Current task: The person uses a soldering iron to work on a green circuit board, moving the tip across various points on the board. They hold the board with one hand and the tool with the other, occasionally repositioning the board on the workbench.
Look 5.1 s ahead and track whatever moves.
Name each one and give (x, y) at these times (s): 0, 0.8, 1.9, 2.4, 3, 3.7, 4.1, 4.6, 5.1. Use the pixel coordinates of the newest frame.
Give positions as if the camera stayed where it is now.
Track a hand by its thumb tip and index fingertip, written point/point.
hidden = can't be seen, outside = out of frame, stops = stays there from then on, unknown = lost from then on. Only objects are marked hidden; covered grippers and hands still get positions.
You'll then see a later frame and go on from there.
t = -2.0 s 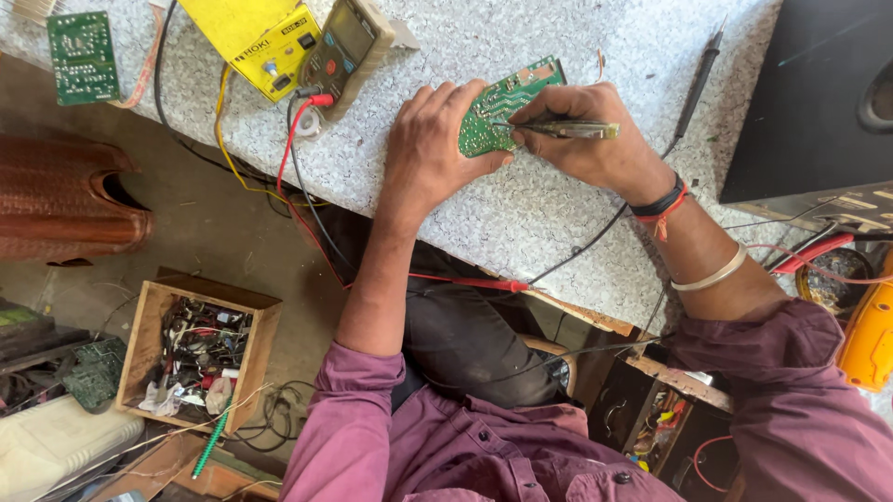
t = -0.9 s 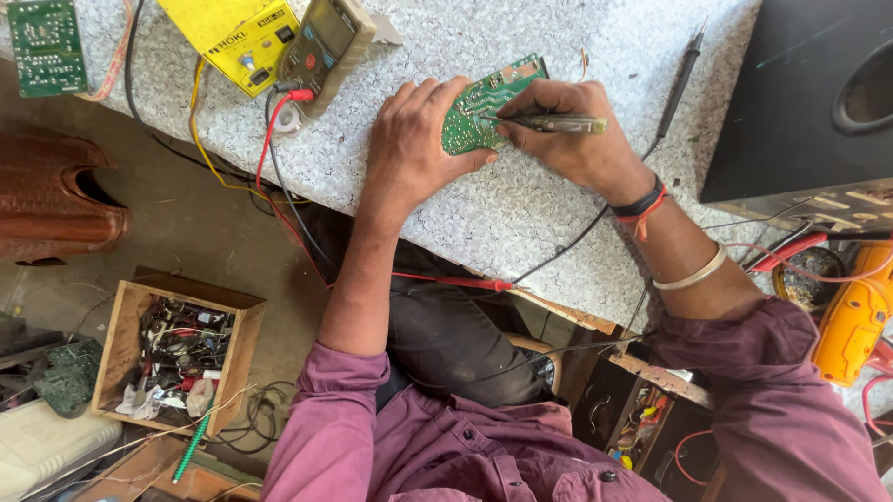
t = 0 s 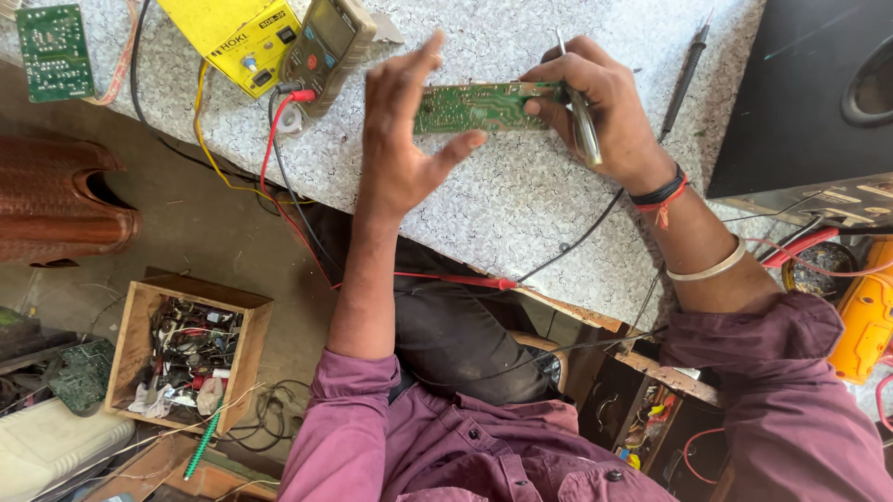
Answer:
long green circuit board: (488, 107) (488, 110) (495, 117) (496, 112) (490, 115) (491, 116) (491, 115) (491, 115) (501, 143)
screwdriver with translucent yellowish handle: (578, 106) (580, 102) (551, 109) (618, 70) (615, 71) (615, 74) (612, 72) (606, 73) (592, 84)
left hand: (479, 136)/(434, 32) (467, 115)/(442, 55) (483, 129)/(467, 89) (476, 122)/(462, 82) (474, 124)/(461, 85) (471, 124)/(460, 85) (471, 122)/(458, 84) (471, 122)/(458, 83) (486, 127)/(459, 100)
right hand: (522, 106)/(529, 80) (531, 97)/(532, 77) (500, 124)/(508, 76) (578, 62)/(574, 45) (575, 65)/(569, 47) (574, 65)/(567, 47) (571, 64)/(566, 49) (563, 67)/(558, 50) (536, 77)/(550, 51)

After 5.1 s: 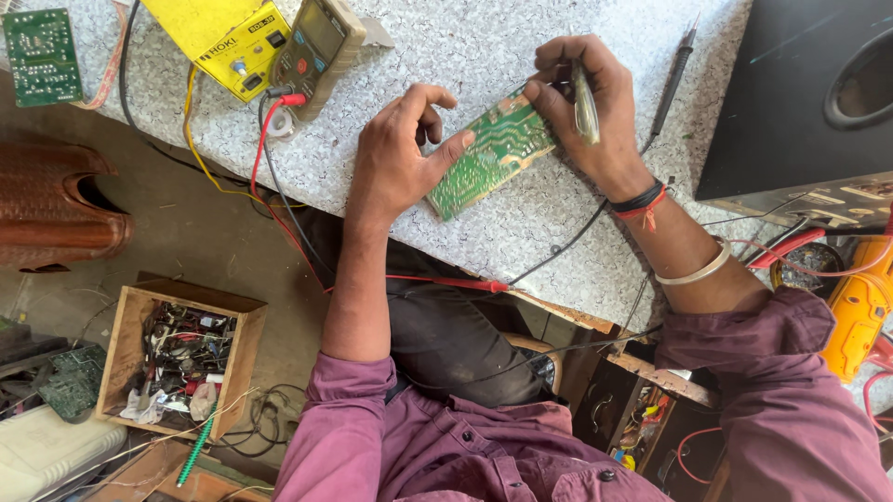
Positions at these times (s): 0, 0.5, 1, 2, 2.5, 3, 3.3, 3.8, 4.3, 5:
long green circuit board: (491, 151) (468, 151) (462, 140) (456, 142) stops
screwdriver with translucent yellowish handle: (582, 92) (566, 110) (566, 113) (520, 144) (521, 145) (531, 126) (537, 115) (531, 123) (533, 120) (521, 143)
left hand: (476, 135)/(449, 109) (452, 119)/(444, 107) (442, 118)/(440, 96) (460, 140)/(447, 98) stops
right hand: (526, 85)/(539, 59) (515, 93)/(518, 78) (525, 102)/(526, 92) (499, 146)/(482, 126) (490, 150)/(478, 135) (498, 127)/(489, 116) (506, 110)/(494, 106) (499, 120)/(489, 110) (501, 118)/(490, 109) (502, 156)/(477, 126)

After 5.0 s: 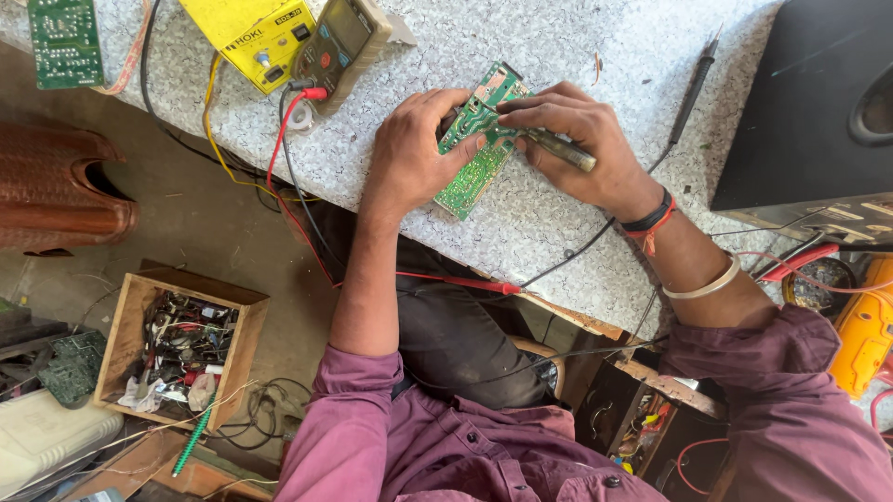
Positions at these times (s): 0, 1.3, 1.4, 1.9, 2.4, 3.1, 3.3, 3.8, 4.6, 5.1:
right hand: (528, 155)/(506, 124) (519, 163)/(493, 137) (519, 159)/(494, 135) (517, 157)/(495, 134) (531, 151)/(502, 130) (523, 154)/(498, 134) (524, 160)/(500, 135) (522, 142)/(504, 122) (517, 156)/(503, 138) (531, 148)/(509, 129)

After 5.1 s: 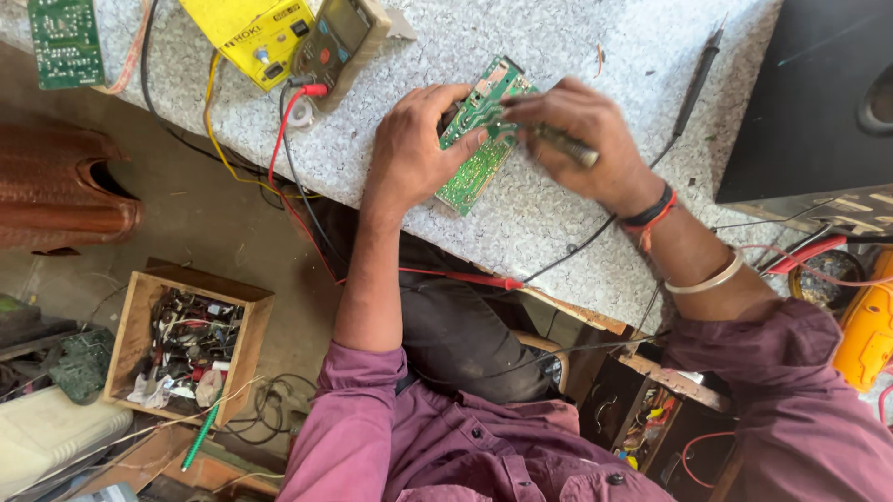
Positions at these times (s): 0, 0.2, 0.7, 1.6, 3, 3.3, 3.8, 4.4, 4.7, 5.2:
right hand: (535, 145)/(512, 127) (520, 144)/(508, 128) (530, 126)/(513, 101) (528, 130)/(514, 110) (524, 138)/(508, 114) (522, 143)/(507, 118) (524, 145)/(505, 119) (525, 132)/(514, 110) (526, 129)/(510, 106) (520, 123)/(509, 98)

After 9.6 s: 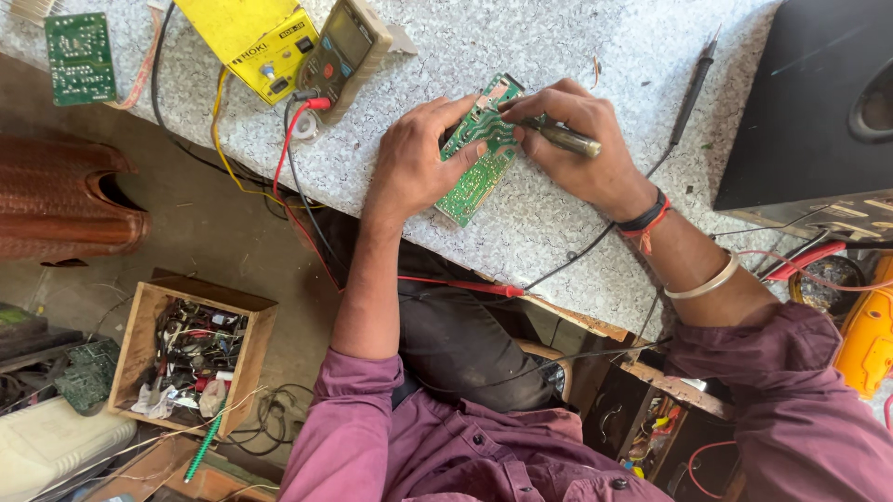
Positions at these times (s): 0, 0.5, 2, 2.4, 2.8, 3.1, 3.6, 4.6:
long green circuit board: (480, 149) (481, 150) (526, 153) (527, 152) (520, 162) (481, 88) (496, 72) (489, 79)
screwdriver with translucent yellowish handle: (551, 132) (547, 133) (563, 112) (567, 109) (556, 117) (605, 78) (549, 114) (548, 144)
left hand: (486, 147)/(477, 94) (487, 148)/(478, 94) (494, 138)/(460, 150) (470, 124)/(477, 141) (484, 133)/(478, 87) (436, 90)/(421, 72) (475, 113)/(449, 67) (476, 114)/(440, 102)
right hand: (522, 134)/(510, 114) (517, 136)/(508, 110) (517, 117)/(524, 98) (521, 116)/(524, 100) (521, 127)/(514, 101) (601, 111)/(574, 34) (537, 95)/(534, 93) (524, 135)/(507, 124)

